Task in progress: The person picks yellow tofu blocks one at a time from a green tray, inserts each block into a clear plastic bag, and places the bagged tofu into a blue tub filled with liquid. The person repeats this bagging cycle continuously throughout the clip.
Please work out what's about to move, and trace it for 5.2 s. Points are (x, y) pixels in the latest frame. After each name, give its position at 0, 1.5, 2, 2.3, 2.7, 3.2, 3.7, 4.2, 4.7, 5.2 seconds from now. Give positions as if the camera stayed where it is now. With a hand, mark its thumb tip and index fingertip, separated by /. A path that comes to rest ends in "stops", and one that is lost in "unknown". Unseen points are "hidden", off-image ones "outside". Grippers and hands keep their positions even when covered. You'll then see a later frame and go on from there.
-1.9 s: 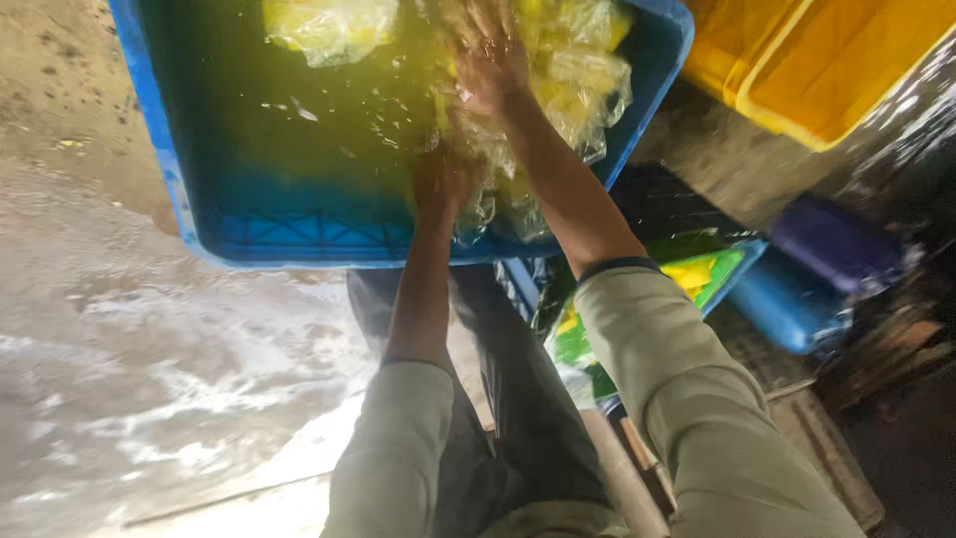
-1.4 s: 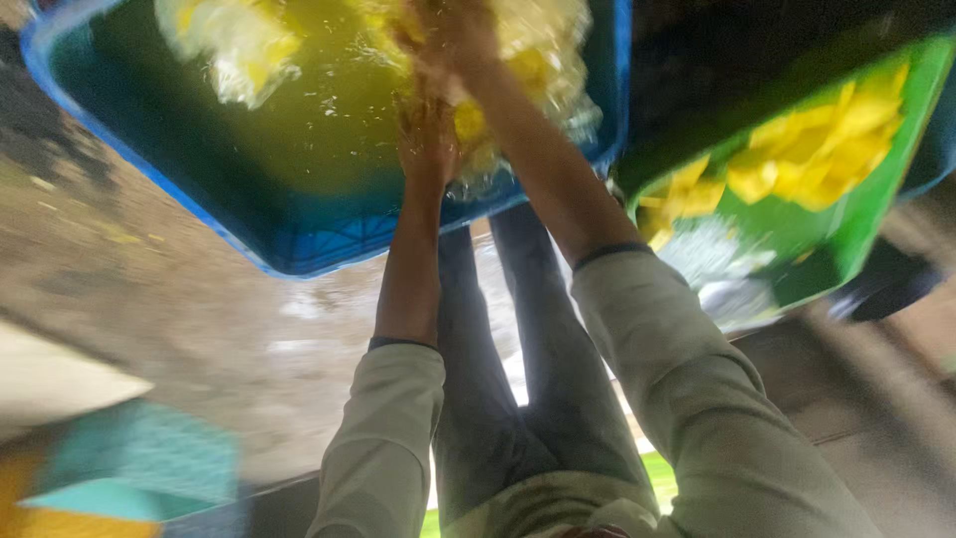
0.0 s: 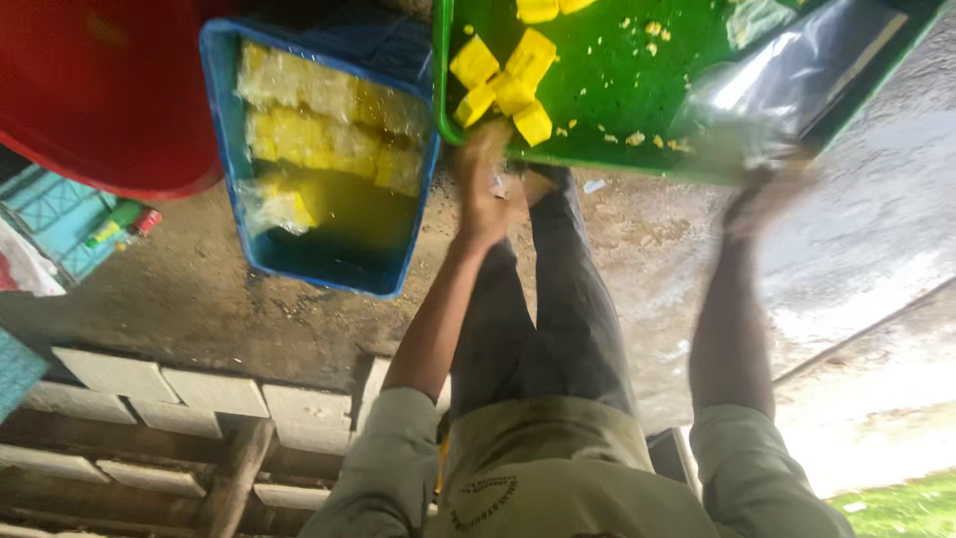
clear plastic bag: hidden (666, 408) (732, 481) (671, 465) (600, 498) (604, 473) (623, 403) (589, 322) (484, 206) (449, 212)
yellow tofu block: (532, 124) (532, 124) (532, 124) (532, 124) (532, 124) (532, 124) (532, 124) (532, 124) (521, 118) (617, 88)
left hand: (532, 190)/(494, 133) (645, 414)/(639, 402) (726, 478)/(693, 471) (618, 493)/(620, 506) (583, 456)/(561, 433) (564, 437)/(559, 434) (571, 400)/(555, 370) (540, 309)/(535, 297) (467, 206)/(456, 187) (441, 227)/(429, 221)
right hand: (774, 151)/(790, 134) (715, 425)/(712, 414) (710, 486)/(722, 488) (719, 437)/(716, 438) outside (621, 499)/(594, 497) (657, 419)/(656, 396) (623, 313)/(632, 290) (501, 124)/(540, 86) (588, 79)/(615, 56)

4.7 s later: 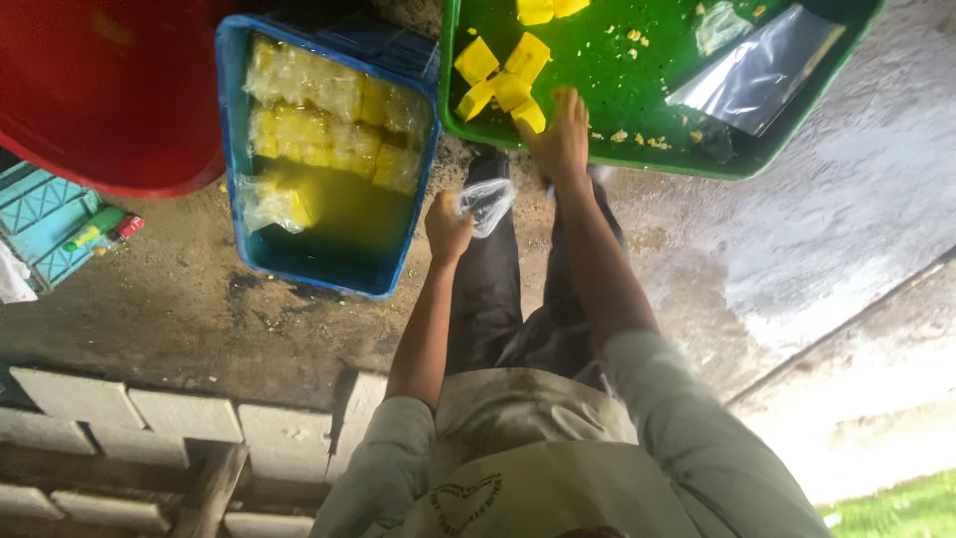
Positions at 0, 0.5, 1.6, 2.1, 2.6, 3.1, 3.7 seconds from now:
clear plastic bag: (485, 203) (449, 212) (439, 202) (476, 117) (561, 101) (569, 90) (555, 108)
yellow tofu block: (527, 115) (611, 92) (612, 97) (583, 92) (618, 125) (568, 93) hidden
yellow tofu block: (527, 57) (527, 57) (582, 100) (569, 99) (622, 139) (580, 96) hidden
left hand: (469, 203)/(459, 185) (442, 226)/(429, 221) (432, 218)/(421, 211) (474, 140)/(452, 126) (552, 95)/(536, 80) (551, 100)/(541, 69) (567, 113)/(558, 80)
right hand: (507, 122)/(544, 88) (585, 85)/(608, 64) (562, 108)/(594, 71) (539, 113)/(580, 58) (600, 136)/(602, 101) (548, 96)/(586, 34) (600, 32)/(600, 17)

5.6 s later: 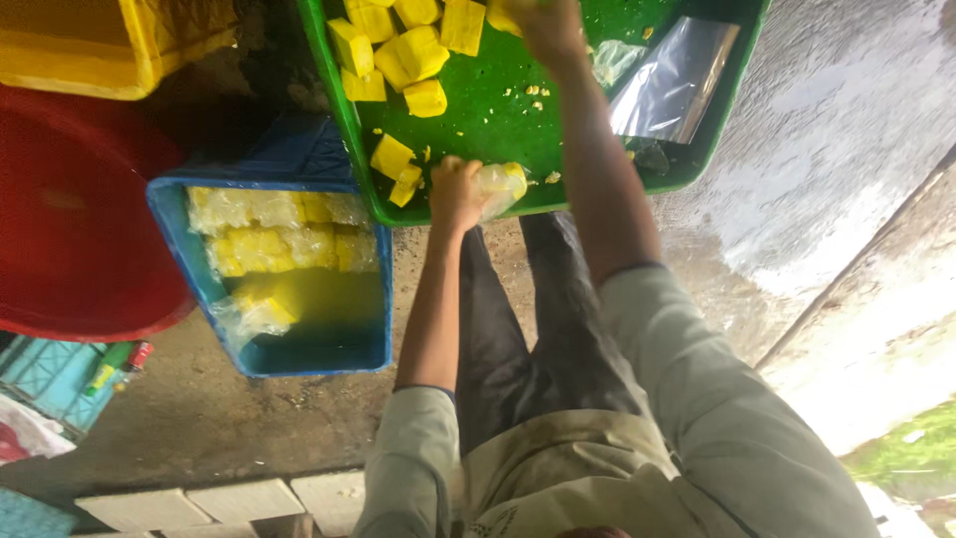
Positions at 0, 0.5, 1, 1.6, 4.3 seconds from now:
pair of yellow tofu blocks: hidden hidden (545, 16) (559, 126) hidden
pair of yellow tofu blocks: (462, 25) (462, 25) (462, 25) (462, 25) (529, 83)
left hand: (497, 192)/(486, 160) (483, 195)/(464, 162) (477, 216)/(458, 184) (469, 186)/(462, 160) (487, 210)/(470, 173)

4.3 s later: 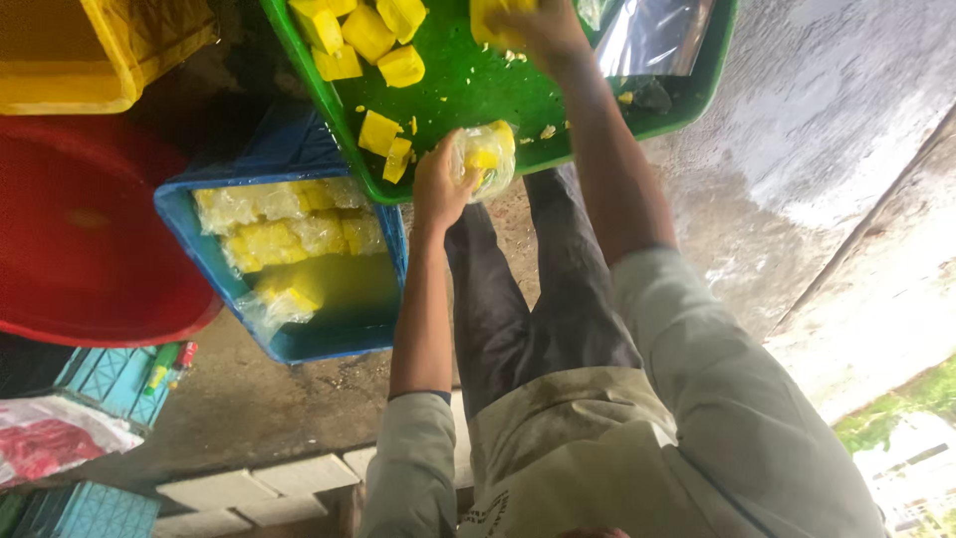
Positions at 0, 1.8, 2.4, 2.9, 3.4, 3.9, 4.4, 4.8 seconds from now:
clear plastic bag: (485, 157) (503, 148) (491, 162) (502, 161) (494, 150) (494, 153) (500, 159) (498, 166)
pair of yellow tofu blocks: hidden hidden (454, 33) (491, 49) (499, 178) hidden hidden hidden
left hand: (481, 169)/(459, 131) (507, 163)/(494, 122) (494, 206)/(476, 164) (486, 209)/(481, 174) (476, 179)/(476, 167) (487, 171)/(489, 141) (517, 180)/(506, 148) (525, 169)/(504, 150)

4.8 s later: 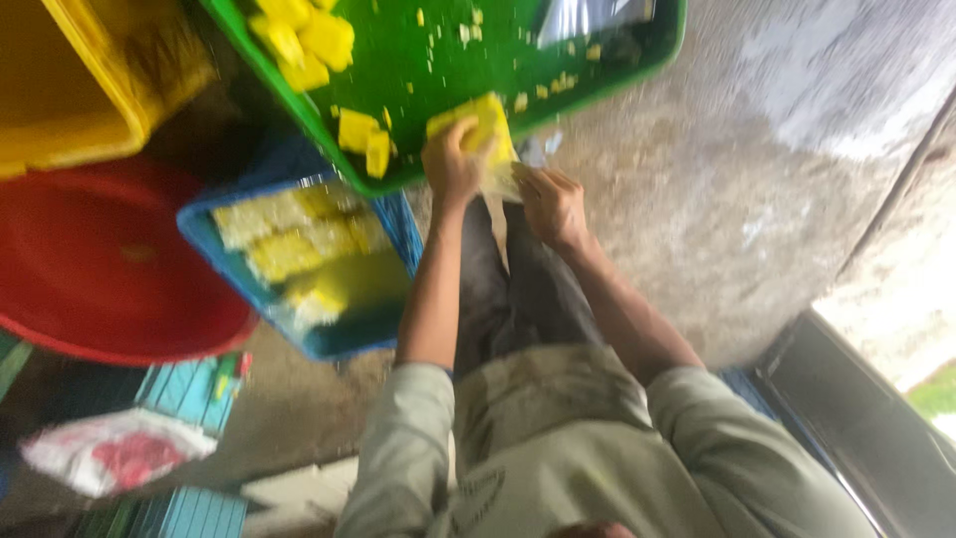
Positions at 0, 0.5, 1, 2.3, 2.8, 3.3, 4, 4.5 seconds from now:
clear plastic bag: (478, 138) (492, 107) (595, 17) outside stops
clear plastic bag: hidden outside outside (514, 138) (500, 128) (470, 182) (455, 195) (420, 189)
left hand: (500, 134)/(477, 119) (491, 126)/(496, 107) (633, 32)/(625, 16) (451, 183)/(450, 184) (500, 157)/(487, 154) (468, 184)/(437, 175) (449, 224)/(431, 200) (417, 207)/(396, 199)
right hand: (518, 180)/(518, 170) outside outside (561, 45)/(563, 35) (556, 135)/(574, 132) (509, 210)/(487, 207) (465, 167)/(432, 138) (427, 203)/(405, 184)

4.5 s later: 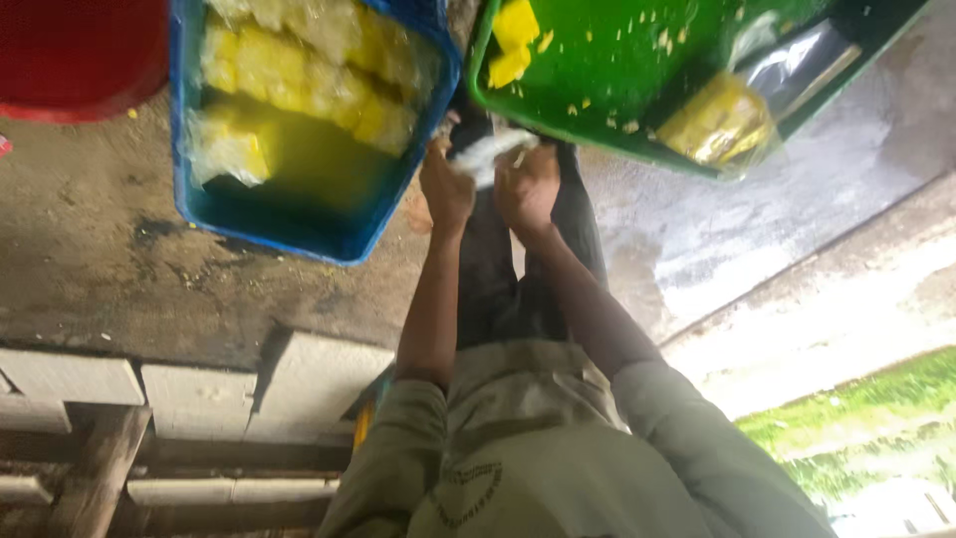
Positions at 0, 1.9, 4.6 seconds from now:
clear plastic bag: (491, 154) (443, 176) (565, 99)
left hand: (462, 162)/(447, 140) (440, 185)/(421, 168) (555, 102)/(551, 54)
right hand: (497, 173)/(502, 144) outside unknown

